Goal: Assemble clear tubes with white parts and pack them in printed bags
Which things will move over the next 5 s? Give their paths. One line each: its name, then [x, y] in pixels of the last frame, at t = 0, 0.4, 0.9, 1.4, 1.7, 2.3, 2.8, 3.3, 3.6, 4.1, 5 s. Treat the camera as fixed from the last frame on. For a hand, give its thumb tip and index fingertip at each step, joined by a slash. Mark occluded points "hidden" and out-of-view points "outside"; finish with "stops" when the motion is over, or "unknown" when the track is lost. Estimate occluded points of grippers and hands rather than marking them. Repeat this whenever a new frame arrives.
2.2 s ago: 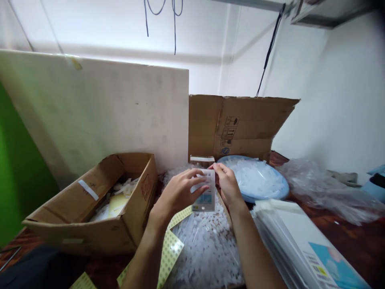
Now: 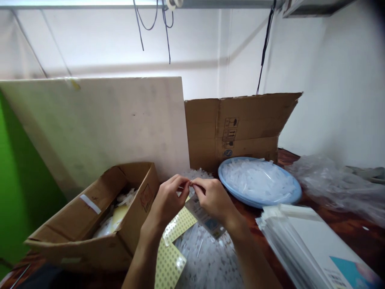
printed clear bag: [206, 214] [199, 214] [192, 209] [197, 211] [201, 192] [193, 186] [191, 177] [186, 161] [192, 150] [191, 154] [210, 166]
white adhesive backing strip: hidden [185, 182] [143, 179] hidden hidden hidden hidden hidden hidden hidden hidden
left hand: [189, 184]/[191, 186] [183, 180]/[184, 184] [131, 173]/[132, 174] [105, 197]/[99, 210] [161, 185]/[164, 180] [187, 175]/[189, 171] [184, 175]/[181, 170] [177, 182]/[172, 187] [177, 179]/[174, 181] [180, 176]/[178, 179] [190, 184]/[188, 185]
right hand: [194, 186]/[185, 189] [192, 185]/[184, 187] [195, 178]/[192, 181] [194, 183]/[189, 186] [209, 170]/[204, 171] [202, 169]/[204, 166] [200, 174]/[203, 175] [202, 178]/[208, 181] [200, 178]/[207, 180] [206, 174]/[212, 177] [217, 169]/[215, 163]

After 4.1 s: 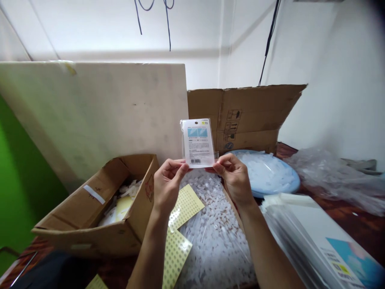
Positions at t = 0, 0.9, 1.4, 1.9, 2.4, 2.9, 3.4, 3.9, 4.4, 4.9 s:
printed clear bag: [198, 144] [217, 156] [219, 154] [219, 155] [217, 155] [214, 160] [202, 153] [205, 152] [199, 150] [265, 153]
left hand: [188, 165]/[186, 169] [198, 174]/[195, 174] [200, 170]/[197, 174] [200, 168]/[197, 174] [191, 163]/[193, 174] [203, 174]/[200, 178] [193, 169]/[188, 173] [192, 168]/[189, 173] [188, 166]/[185, 172] [178, 158]/[188, 163]
right hand: [214, 164]/[219, 166] [225, 158]/[222, 153] [226, 159]/[223, 152] [225, 159]/[223, 152] [223, 160]/[221, 154] [219, 162]/[217, 159] [215, 166]/[212, 158] [201, 171]/[209, 161] [218, 161]/[211, 159] [269, 156]/[264, 146]

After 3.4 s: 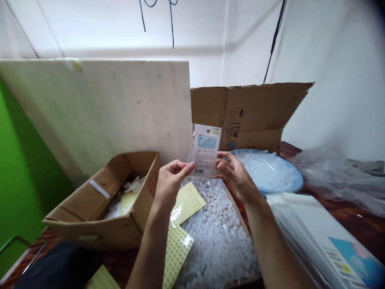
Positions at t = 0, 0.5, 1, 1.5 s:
printed clear bag: [205, 151] [208, 149] [202, 148] [268, 151]
left hand: [196, 166]/[191, 170] [195, 165]/[192, 170] [191, 163]/[188, 169] [181, 155]/[191, 161]
right hand: [217, 163]/[214, 156] [204, 168]/[212, 158] [221, 159]/[214, 157] [273, 154]/[267, 144]

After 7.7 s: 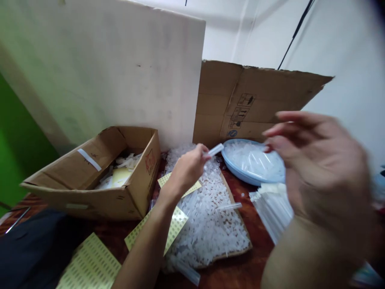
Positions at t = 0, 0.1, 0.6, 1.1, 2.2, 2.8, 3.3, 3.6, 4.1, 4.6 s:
clear plastic tube: [214, 151] [210, 138] [226, 140] [231, 149] [232, 152] [230, 152] [229, 153] [228, 153] stops
yellow sticker sheet: [183, 187] [183, 187] [183, 187] [185, 180] [210, 164] [209, 164] [209, 166] [207, 166] [208, 170] [206, 165]
left hand: [209, 159]/[208, 157] [204, 145]/[202, 142] [189, 151]/[184, 167] [187, 174]/[188, 165] [206, 149]/[210, 146] [206, 151]/[210, 149] [205, 151]/[208, 149] [205, 152]/[206, 151] [203, 153]/[206, 154] [208, 151]/[208, 155]
right hand: [258, 139]/[265, 121] [242, 134]/[246, 123] [216, 139]/[218, 139] [217, 137]/[213, 156] [211, 150]/[205, 151] [211, 150]/[207, 155] [209, 150]/[211, 160] [209, 151]/[205, 156] [209, 154]/[203, 159] [209, 151]/[204, 154]

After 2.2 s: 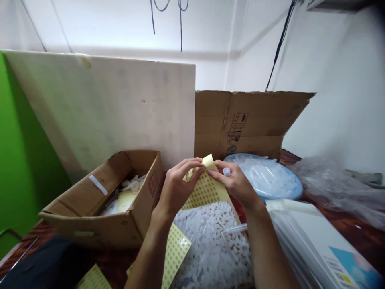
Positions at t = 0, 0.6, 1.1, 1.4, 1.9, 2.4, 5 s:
clear plastic tube: [227, 172] [225, 172] [225, 172] [223, 173] [224, 175] [223, 174] [287, 158]
yellow sticker sheet: [203, 186] [204, 186] [205, 187] [204, 187] [205, 191] [204, 185] [182, 211]
left hand: [203, 170]/[206, 167] [204, 171]/[206, 169] [203, 171]/[205, 170] [202, 173]/[203, 172] [201, 174]/[204, 175] [205, 173]/[205, 177] [270, 203]/[265, 216]
right hand: [208, 171]/[203, 172] [207, 171]/[205, 176] [206, 171]/[209, 180] [206, 172]/[203, 177] [206, 174]/[201, 179] [206, 172]/[202, 175] [269, 151]/[266, 140]

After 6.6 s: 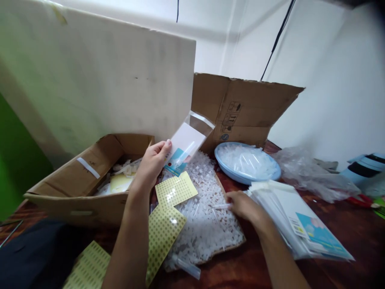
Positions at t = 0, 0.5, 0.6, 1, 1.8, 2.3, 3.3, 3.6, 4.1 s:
printed clear bag: [187, 144] [194, 160] [194, 157] [196, 156] [213, 151] [207, 186] [210, 189] [213, 185] [207, 187]
clear plastic tube: [223, 206] [219, 148] [216, 145] hidden hidden hidden hidden hidden hidden
left hand: [174, 142]/[174, 152] [182, 152]/[176, 167] [181, 150]/[175, 165] [184, 149]/[178, 162] [222, 166]/[222, 153] [207, 155]/[211, 152] [202, 155]/[203, 157] [205, 154]/[206, 153] [203, 156]/[205, 157]
right hand: [233, 208]/[230, 209] [228, 147]/[225, 140] [221, 149]/[222, 140] [216, 152]/[206, 152] [227, 137]/[220, 136] [204, 157]/[200, 164] [203, 159]/[199, 167] [204, 155]/[200, 164] [204, 160]/[198, 166]

